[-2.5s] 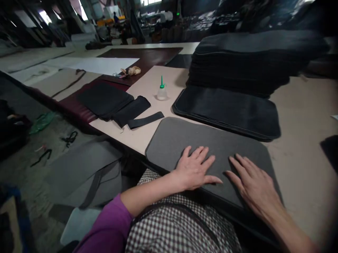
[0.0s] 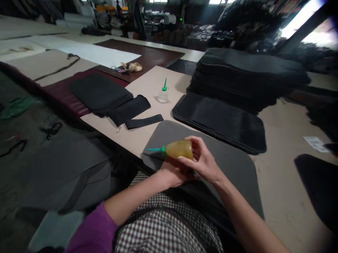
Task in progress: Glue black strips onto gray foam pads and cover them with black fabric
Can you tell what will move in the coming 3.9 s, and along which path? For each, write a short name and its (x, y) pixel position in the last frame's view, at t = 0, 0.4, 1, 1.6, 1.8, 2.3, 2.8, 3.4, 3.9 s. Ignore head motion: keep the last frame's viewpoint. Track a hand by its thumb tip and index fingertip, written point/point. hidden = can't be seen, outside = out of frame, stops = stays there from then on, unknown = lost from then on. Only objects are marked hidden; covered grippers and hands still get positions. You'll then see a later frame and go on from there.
amber glue bottle with green nozzle: (178, 150) (173, 149) (182, 127) (209, 132) (224, 140) (285, 165) outside outside (235, 195)
left hand: (199, 175)/(196, 154) (196, 171)/(198, 157) (202, 176)/(199, 154) (202, 176)/(200, 157) (201, 176)/(200, 158) (197, 174)/(199, 159) (196, 173)/(197, 158) (196, 173)/(197, 158) (169, 143)/(171, 138)
right hand: (179, 159)/(186, 142) (172, 156)/(176, 140) (179, 131)/(185, 120) (205, 135)/(216, 126) (220, 141)/(231, 133) (280, 166)/(298, 161) (333, 202)/outside outside (240, 204)/(240, 184)

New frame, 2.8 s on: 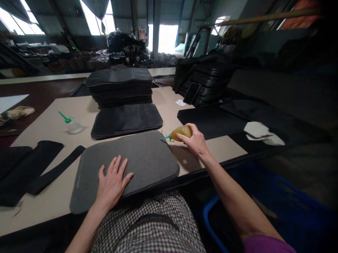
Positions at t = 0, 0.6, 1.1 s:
amber glue bottle with green nozzle: (182, 133) (209, 169) (138, 173)
left hand: (130, 174)/(127, 160) (130, 174)/(127, 161) (86, 172)/(90, 165)
right hand: (178, 135)/(184, 128) (207, 169)/(210, 158) (137, 178)/(140, 161)

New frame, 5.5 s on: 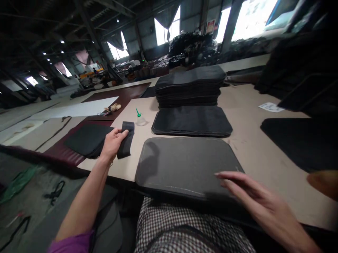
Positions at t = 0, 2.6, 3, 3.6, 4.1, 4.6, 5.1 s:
amber glue bottle with green nozzle: (326, 183) hidden hidden (227, 140) (259, 143) outside (323, 175)
black fabric strip: (126, 138) (220, 175) (209, 178) (205, 181) (204, 182) (208, 179) (227, 180)
left hand: (127, 131)/(127, 132) (215, 162)/(224, 178) (203, 159)/(211, 167) (204, 160)/(207, 166) (203, 162)/(204, 166) (211, 166)/(207, 173) (229, 166)/(223, 171)

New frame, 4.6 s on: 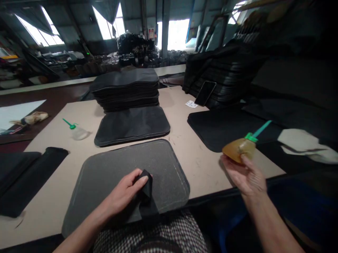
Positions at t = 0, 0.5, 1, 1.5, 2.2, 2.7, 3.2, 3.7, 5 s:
amber glue bottle with green nozzle: (239, 150) (216, 151) stops
black fabric strip: (147, 193) (157, 194) (162, 178) (157, 172) (157, 173) (155, 172) (152, 175) stops
bunch of black fabric strips: (36, 180) (36, 180) (36, 180) (36, 180) (36, 180) (36, 180) (36, 180) (36, 180) (30, 176)
left hand: (148, 177)/(148, 182) (156, 178)/(155, 182) (145, 155)/(145, 155) (149, 144)/(149, 144) (150, 146)/(149, 141) (151, 148)/(150, 146) (149, 152)/(148, 146) (148, 152)/(149, 147) (25, 185)/(32, 181)
right hand: (241, 156)/(238, 150) (217, 160)/(227, 146) (173, 196)/(168, 179) (170, 186)/(166, 173) (166, 186)/(162, 176) (163, 190)/(162, 179) (156, 195)/(163, 190) (160, 199)/(162, 198) unknown

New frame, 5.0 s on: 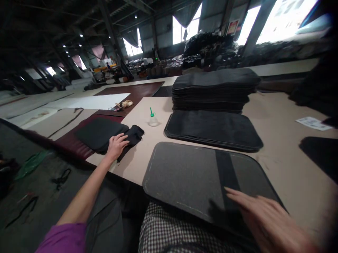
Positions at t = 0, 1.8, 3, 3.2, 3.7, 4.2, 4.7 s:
black fabric strip: hidden (133, 132) (183, 209) (190, 243) (203, 219) (180, 188) (174, 168)
left hand: (127, 144)/(130, 144) (129, 122)/(125, 118) (172, 165)/(172, 161) (181, 191)/(185, 197) (185, 178)/(198, 182) (175, 162)/(173, 166) (177, 143)/(175, 143)

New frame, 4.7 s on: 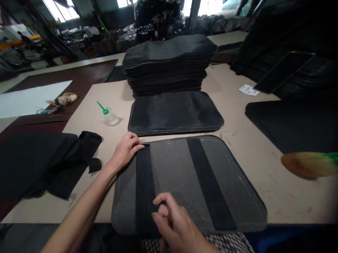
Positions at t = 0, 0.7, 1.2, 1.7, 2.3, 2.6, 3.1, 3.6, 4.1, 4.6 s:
left hand: (143, 146)/(141, 146) (145, 146)/(143, 143) (144, 157)/(144, 148) (144, 160)/(144, 150) (144, 159)/(144, 149) (145, 159)/(145, 150) stops
right hand: (154, 214)/(154, 207) (153, 212)/(153, 207) (149, 222)/(154, 213) (144, 226)/(147, 228) (151, 229)/(151, 224) (152, 240)/(148, 231) (151, 242)/(146, 232) (151, 240)/(149, 236) (152, 238)/(150, 235) (155, 241)/(151, 237)

